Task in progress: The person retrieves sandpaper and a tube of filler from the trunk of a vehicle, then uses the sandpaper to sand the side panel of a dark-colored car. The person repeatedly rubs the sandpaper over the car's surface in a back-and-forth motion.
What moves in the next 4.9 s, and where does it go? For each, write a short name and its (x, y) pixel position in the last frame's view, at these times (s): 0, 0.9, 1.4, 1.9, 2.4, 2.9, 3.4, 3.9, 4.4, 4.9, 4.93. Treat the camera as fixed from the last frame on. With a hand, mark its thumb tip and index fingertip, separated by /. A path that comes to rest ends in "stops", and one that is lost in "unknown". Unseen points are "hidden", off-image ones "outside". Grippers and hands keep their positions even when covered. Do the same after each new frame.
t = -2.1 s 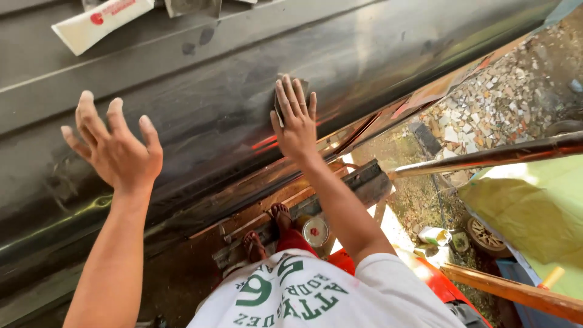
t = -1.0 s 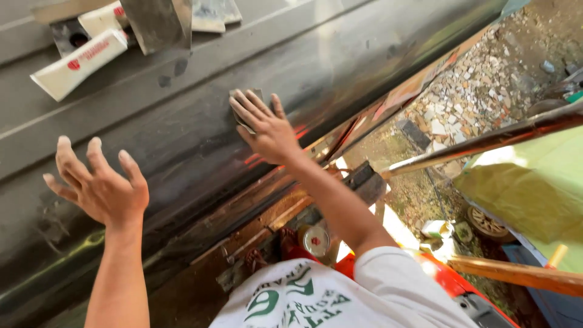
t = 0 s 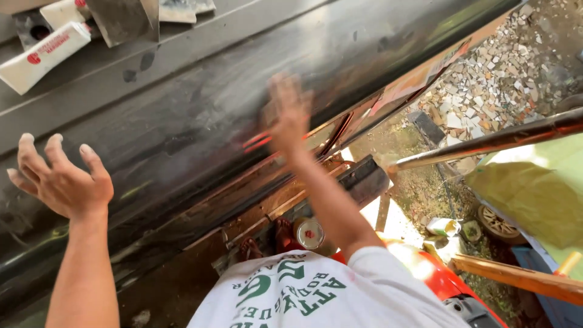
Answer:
folded gray sandpaper: (281, 102) (296, 97) (304, 85) (254, 131) (311, 95) (281, 111) (279, 105) (298, 79) (250, 103) (313, 47) (297, 63)
left hand: (82, 146)/(59, 141) (77, 148)/(52, 140) (74, 144)/(50, 140) (80, 148)/(58, 142) (75, 144)/(55, 139) (73, 147)/(55, 141) (72, 142)/(51, 136) (72, 147)/(51, 140) (69, 146)/(48, 139) stops
right hand: (277, 104)/(280, 78) (293, 110)/(276, 83) (298, 105)/(282, 76) (268, 133)/(264, 103) (288, 104)/(291, 82) (281, 123)/(281, 95) (279, 111)/(275, 81) (273, 90)/(278, 65) (258, 102)/(249, 74) (279, 78)/(275, 46) (269, 86)/(266, 53)

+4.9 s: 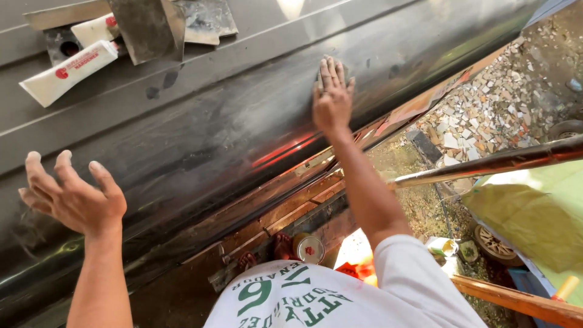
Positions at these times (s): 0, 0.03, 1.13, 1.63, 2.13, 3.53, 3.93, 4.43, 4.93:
folded gray sandpaper: (332, 76) (315, 90) (278, 140) (337, 117) hidden (382, 222) (353, 155) (241, 199) (160, 255)
left hand: (89, 162)/(68, 156) (89, 161)/(68, 155) (89, 162)/(69, 156) (89, 165)/(66, 157) (214, 188)/(219, 175) (321, 121)/(294, 89) (348, 174)/(335, 145) (239, 201)/(247, 196) (155, 262)/(164, 248)
right hand: (296, 102)/(294, 73) (286, 109)/(286, 79) (289, 141)/(282, 117) (319, 129)/(326, 107) (352, 255)/(352, 251) (386, 213)/(382, 212) (363, 151)/(360, 149) (243, 193)/(243, 190) (171, 241)/(175, 232)

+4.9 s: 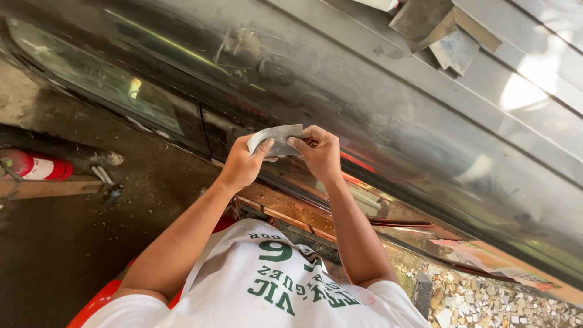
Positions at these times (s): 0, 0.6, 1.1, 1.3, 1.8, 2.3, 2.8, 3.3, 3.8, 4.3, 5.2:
folded gray sandpaper: (277, 140) (219, 47) (237, 31) (206, 9) outside (292, 55) (193, 15) (222, 43) (238, 50) (224, 49) outside
left hand: (278, 141)/(285, 139) (248, 68)/(236, 26) (267, 49)/(250, 14) (252, 36)/(238, 2) (259, 21)/outside (291, 53)/(290, 23) (248, 40)/(232, 6) (259, 57)/(239, 25) (252, 71)/(246, 38) (245, 62)/(239, 34) (266, 29)/outside
right hand: (289, 141)/(296, 139) (402, 100)/(408, 93) (402, 99)/(407, 92) (402, 99)/(406, 92) (403, 100)/(404, 94) (406, 99)/(403, 94) stops

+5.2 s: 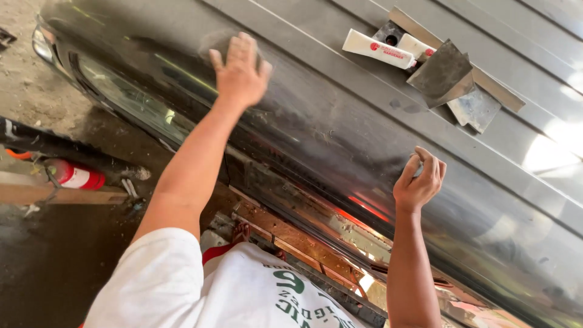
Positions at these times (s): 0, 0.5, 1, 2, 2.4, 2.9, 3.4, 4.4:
folded gray sandpaper: (239, 53) (318, 109) (233, 80) (299, 147) (294, 136) (245, 109) (211, 89) (267, 112)
left hand: (288, 84)/(275, 56) (317, 108)/(310, 79) (270, 106)/(261, 79) (300, 135)/(281, 111) (290, 125)/(264, 104) (270, 112)/(252, 88) (245, 100)/(220, 78) (283, 118)/(262, 98)
right hand: (421, 158)/(416, 151) (422, 159)/(415, 151) (418, 159)/(412, 152) (415, 158)/(410, 149) (413, 157)/(408, 148) (410, 161)/(405, 152) stops

